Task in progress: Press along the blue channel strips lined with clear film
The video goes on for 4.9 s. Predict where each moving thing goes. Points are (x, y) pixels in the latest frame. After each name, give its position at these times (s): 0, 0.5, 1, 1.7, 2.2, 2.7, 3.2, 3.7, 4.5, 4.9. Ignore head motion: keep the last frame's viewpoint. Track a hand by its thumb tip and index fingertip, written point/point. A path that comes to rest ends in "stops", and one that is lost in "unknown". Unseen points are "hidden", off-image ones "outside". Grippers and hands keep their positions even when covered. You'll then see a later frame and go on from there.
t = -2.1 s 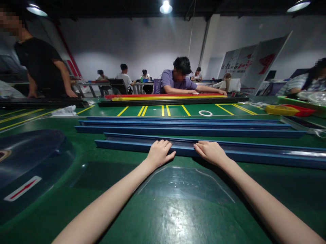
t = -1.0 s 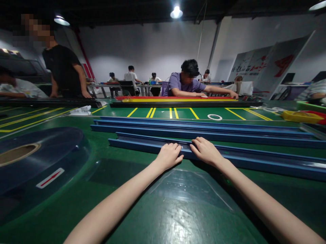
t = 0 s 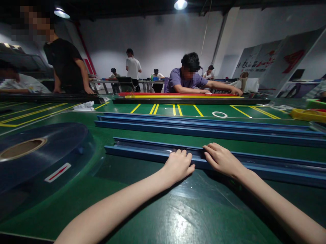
blue channel strip: (216, 161) (212, 160) (204, 159) (204, 160) (204, 159) (202, 159) (198, 160) (204, 163) stops
left hand: (194, 165)/(188, 160) (177, 152)/(172, 157) (154, 145)/(151, 154) (149, 146)/(148, 153) (149, 146)/(148, 153) (150, 146)/(148, 154) (153, 148)/(149, 155) (147, 147)/(142, 154) (136, 145)/(134, 151) (132, 145)/(131, 152)
right hand: (205, 153)/(203, 153) (194, 149)/(202, 152) (172, 149)/(176, 148) (173, 150)/(177, 147) (171, 150)/(175, 146) (169, 145)/(176, 147) (172, 148)/(177, 148) (178, 150)/(187, 152) (169, 150)/(174, 152) (169, 152)/(174, 151)

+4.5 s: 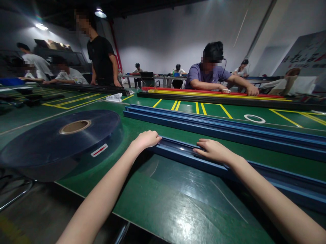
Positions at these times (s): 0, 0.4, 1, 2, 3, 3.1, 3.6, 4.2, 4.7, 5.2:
left hand: (161, 138)/(157, 144) (157, 137)/(155, 144) (153, 135)/(151, 142) (151, 133)/(147, 140) (150, 133)/(146, 137) (150, 133)/(145, 135) (155, 128)/(152, 131) (180, 145)/(182, 142) stops

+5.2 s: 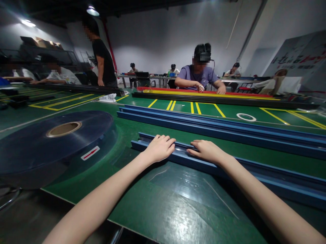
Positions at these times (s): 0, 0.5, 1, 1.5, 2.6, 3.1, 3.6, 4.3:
blue channel strip: (229, 167) (240, 171) (242, 173) (238, 163) (226, 149) (225, 145) (220, 141) (215, 137)
left hand: (174, 145)/(175, 142) (183, 149)/(181, 141) (236, 180)/(223, 152) (205, 159)/(198, 142) (210, 147)/(205, 135) (195, 140)/(195, 127) (195, 137)/(190, 125) (195, 134)/(189, 124)
right hand: (187, 150)/(191, 150) (206, 157)/(207, 154) (260, 187)/(249, 161) (228, 168)/(225, 146) (222, 152)/(228, 141) (217, 144)/(218, 133) (238, 140)/(237, 134) (234, 135)/(235, 132)

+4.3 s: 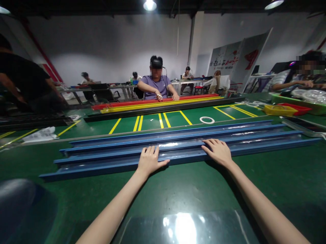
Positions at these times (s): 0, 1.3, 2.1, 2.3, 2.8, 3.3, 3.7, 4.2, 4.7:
blue channel strip: (187, 155) (196, 148) (200, 149) stops
blue channel strip: (186, 133) (186, 133) (188, 131) (187, 131) (186, 132) (186, 131) (188, 127) (199, 139) (206, 161)
left hand: (168, 161)/(159, 148) (152, 147)/(152, 145) (173, 133)/(171, 130) (175, 132)/(172, 127) (179, 133)/(172, 128) (178, 133)/(172, 129) (177, 129)/(172, 121) (190, 143)/(180, 129) (196, 166)/(183, 150)
right hand: (202, 147)/(202, 142) (194, 145)/(197, 143) (199, 132)/(198, 127) (193, 132)/(193, 127) (192, 131)/(192, 128) (192, 130)/(192, 128) (195, 126)/(196, 121) (216, 140)/(214, 128) (221, 160)/(218, 148)

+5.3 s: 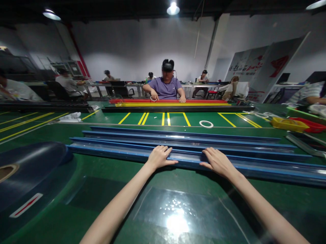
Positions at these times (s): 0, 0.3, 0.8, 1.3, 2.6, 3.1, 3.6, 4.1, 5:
blue channel strip: (190, 160) (188, 159) (183, 153) (179, 154) (158, 154) (143, 153) (131, 150) (126, 149) (125, 148)
left hand: (177, 162)/(172, 149) (176, 163)/(171, 149) (171, 159)/(166, 146) (169, 159)/(166, 146) (155, 150)/(155, 146) (170, 153)/(168, 151) (154, 148)/(155, 146) (151, 147)/(152, 145) (151, 147)/(153, 145)
right hand: (200, 162)/(203, 154) (197, 163)/(200, 154) (191, 159)/(194, 150) (190, 159)/(193, 149) (203, 153)/(203, 156) (176, 152)/(177, 153) (187, 152)/(187, 153) (215, 157)/(213, 156) (210, 210)/(207, 197)

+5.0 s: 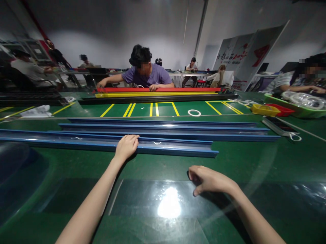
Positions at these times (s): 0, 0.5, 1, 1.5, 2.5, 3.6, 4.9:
clear film strip: (195, 199) (194, 199) (194, 198) (194, 192) (173, 154) (139, 142) (135, 146)
left hand: (137, 139)/(140, 137) (137, 139)/(140, 137) (140, 139)/(143, 136) (174, 170)/(169, 176) (130, 145)/(124, 150) (140, 130)/(142, 130) (157, 150)/(161, 142)
right hand: (196, 193)/(193, 182) (193, 189)/(194, 187) (196, 185)/(193, 189) (191, 173)/(193, 178) (223, 145)/(221, 147) (181, 138)/(181, 141) (191, 135)/(190, 140)

